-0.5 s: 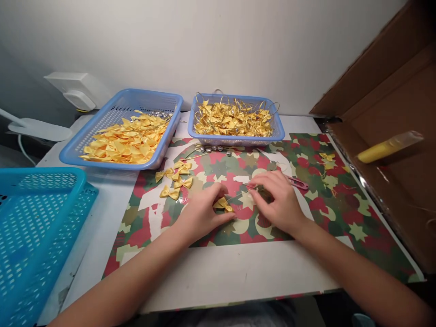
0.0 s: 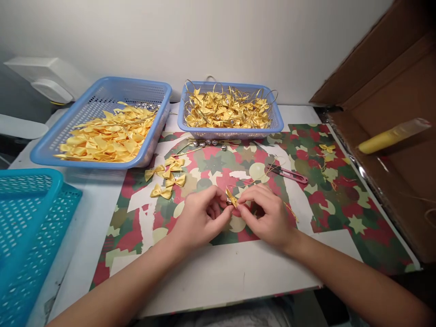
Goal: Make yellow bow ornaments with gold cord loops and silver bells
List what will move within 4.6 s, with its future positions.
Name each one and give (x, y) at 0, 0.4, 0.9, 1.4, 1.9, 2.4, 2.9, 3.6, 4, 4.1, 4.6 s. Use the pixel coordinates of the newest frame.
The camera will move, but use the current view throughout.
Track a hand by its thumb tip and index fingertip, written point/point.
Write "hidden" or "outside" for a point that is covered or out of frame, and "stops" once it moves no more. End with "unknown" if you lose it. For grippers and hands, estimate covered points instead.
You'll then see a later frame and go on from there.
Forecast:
needle with yellow thread: (262, 179) (260, 180) (260, 181) (259, 181) (259, 181) (259, 180) (258, 179) (258, 180) (257, 181) (257, 181) (254, 184)
left hand: (232, 208)/(226, 207) (230, 200)/(223, 195) (231, 202)/(230, 204) stops
right hand: (240, 203)/(239, 208) (235, 202)/(236, 207) (238, 204)/(242, 210) (238, 204)/(244, 210) (239, 205)/(243, 210) (241, 205)/(245, 208) (242, 204)/(246, 211) (243, 202)/(245, 209) (240, 205)/(241, 207) (241, 204)/(242, 209) (253, 202)/(252, 206)

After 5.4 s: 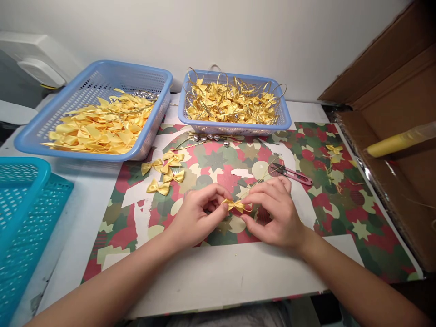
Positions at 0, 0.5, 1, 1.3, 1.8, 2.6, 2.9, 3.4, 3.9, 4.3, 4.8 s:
needle with yellow thread: (256, 186) (255, 187) (252, 223) (258, 210) (267, 202) (291, 197) (294, 201) (280, 184) (276, 185) (270, 192) (241, 200)
right hand: (244, 209)/(244, 206) (256, 206)/(252, 211) (261, 226)/(269, 230) (275, 228)/(291, 225) (320, 213)/(304, 212) outside outside/(390, 218) (306, 164)/(321, 173) (296, 166)/(310, 170) (282, 174)/(282, 171) (245, 206)/(242, 210)

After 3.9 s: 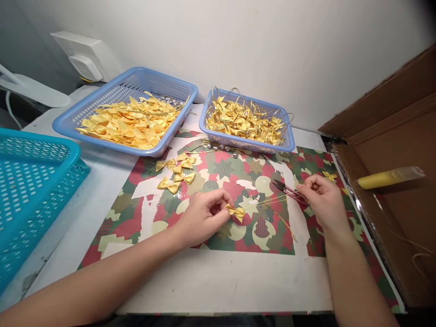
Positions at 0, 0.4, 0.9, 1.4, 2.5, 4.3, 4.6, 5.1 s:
yellow ribbon bow: (236, 213) (236, 213) (237, 218) (238, 217) (241, 222) (221, 182) (224, 185) (233, 196)
needle with yellow thread: (276, 200) (271, 205) (244, 208) (237, 201) hidden (274, 212) (276, 213) (277, 215)
left hand: (227, 210)/(230, 213) (229, 212)/(231, 214) (230, 215)/(235, 219) (229, 216)/(234, 218) (232, 221)/(239, 229) (218, 188)/(209, 188) (220, 191)/(215, 191) (222, 202)/(224, 207)
right hand: (296, 185)/(308, 190) (284, 190)/(284, 188) (247, 214)/(243, 218) (254, 209)/(253, 218) (243, 216)/(243, 223) (327, 254)/(323, 262) (296, 197)/(294, 201) (280, 188)/(288, 191)

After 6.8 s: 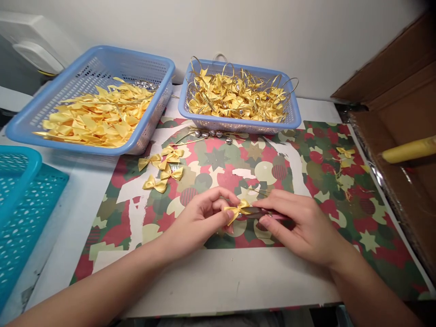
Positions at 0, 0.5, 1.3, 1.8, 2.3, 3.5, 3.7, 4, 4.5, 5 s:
yellow ribbon bow: (238, 211) (237, 211) (236, 209) (235, 207) (234, 206) (217, 192) (216, 191) (216, 189) (231, 202) (248, 218)
pink thread snips: (262, 213) (261, 214) (262, 215) (260, 215) (259, 213) (316, 195) (316, 192) (315, 189) (333, 201) (291, 256)
needle with yellow thread: (261, 192) (260, 192) (267, 192) (268, 193) (268, 193) (264, 195) (265, 196) (265, 194) (283, 199) (283, 196)
left hand: (237, 210)/(237, 207) (238, 211)/(238, 207) (236, 209)/(239, 203) (235, 213)/(240, 206) (234, 211)/(237, 203) (217, 194)/(212, 188) (216, 193)/(211, 188) (215, 190)/(211, 186) (226, 207)/(227, 199) (228, 217)/(235, 226)
right hand: (263, 218)/(251, 213) (264, 219)/(251, 213) (261, 215)/(254, 219) (257, 215)/(248, 215) (253, 212)/(250, 220) (280, 193)/(291, 205) (284, 190)/(294, 201) (283, 188)/(295, 201) (290, 183)/(309, 205) (253, 227)/(252, 233)

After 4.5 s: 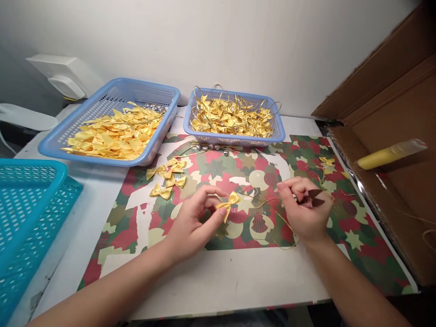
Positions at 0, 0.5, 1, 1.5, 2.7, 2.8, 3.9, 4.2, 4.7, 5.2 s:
yellow ribbon bow: (228, 203) (243, 217) (242, 218) (240, 218) (226, 211) (226, 212) (227, 214) (227, 212) (234, 219) (226, 207)
pink thread snips: (309, 198) (276, 244) (270, 252) (267, 216) (247, 217) (247, 217) (246, 215) (247, 214) (262, 213) (269, 185)
silver bell with gold cord loop: hidden (240, 212) (242, 215) hidden (236, 207) (235, 208) (234, 210) (234, 207) (244, 212) (259, 188)
left hand: (224, 208)/(225, 201) (226, 218)/(232, 224) (238, 216)/(233, 218) (237, 217)/(233, 217) (236, 216)/(228, 211) (235, 215)/(228, 212) (234, 217)/(232, 214) (233, 214)/(230, 211) (240, 222)/(235, 216) (232, 209)/(226, 204)
right hand: (277, 187)/(293, 204) (248, 224)/(247, 230) (243, 233)/(242, 228) (241, 217)/(241, 217) (247, 218)/(245, 222) (247, 218)/(246, 223) (242, 216)/(247, 226) (244, 214)/(249, 222) (244, 211)/(245, 218) (264, 186)/(261, 180)

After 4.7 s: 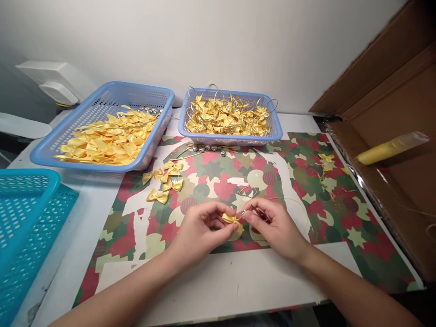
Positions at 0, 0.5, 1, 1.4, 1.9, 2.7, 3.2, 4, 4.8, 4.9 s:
yellow ribbon bow: (232, 222) (224, 209) (225, 209) (224, 210) (233, 213) (230, 208) (231, 206) (240, 215) (242, 219) (243, 219)
pink thread snips: (262, 214) (268, 185) (276, 171) (278, 174) stops
silver bell with gold cord loop: (243, 213) (258, 188) stops
left hand: (239, 225)/(234, 219) (231, 211)/(224, 206) (232, 214)/(227, 202) (231, 216)/(231, 201) (235, 218)/(245, 209) (240, 212)/(234, 209) (233, 212)/(241, 198) (236, 217)/(234, 223) (236, 221)/(236, 231) (236, 220)/(236, 230)
right hand: (243, 213)/(244, 220) (263, 186)/(260, 180) (274, 175)/(272, 168) (269, 178)/(270, 176) (239, 210)/(238, 220) (261, 198)/(260, 210) (252, 205)/(242, 200) (244, 214)/(241, 217) (252, 213)/(251, 222) (252, 214)/(250, 221)

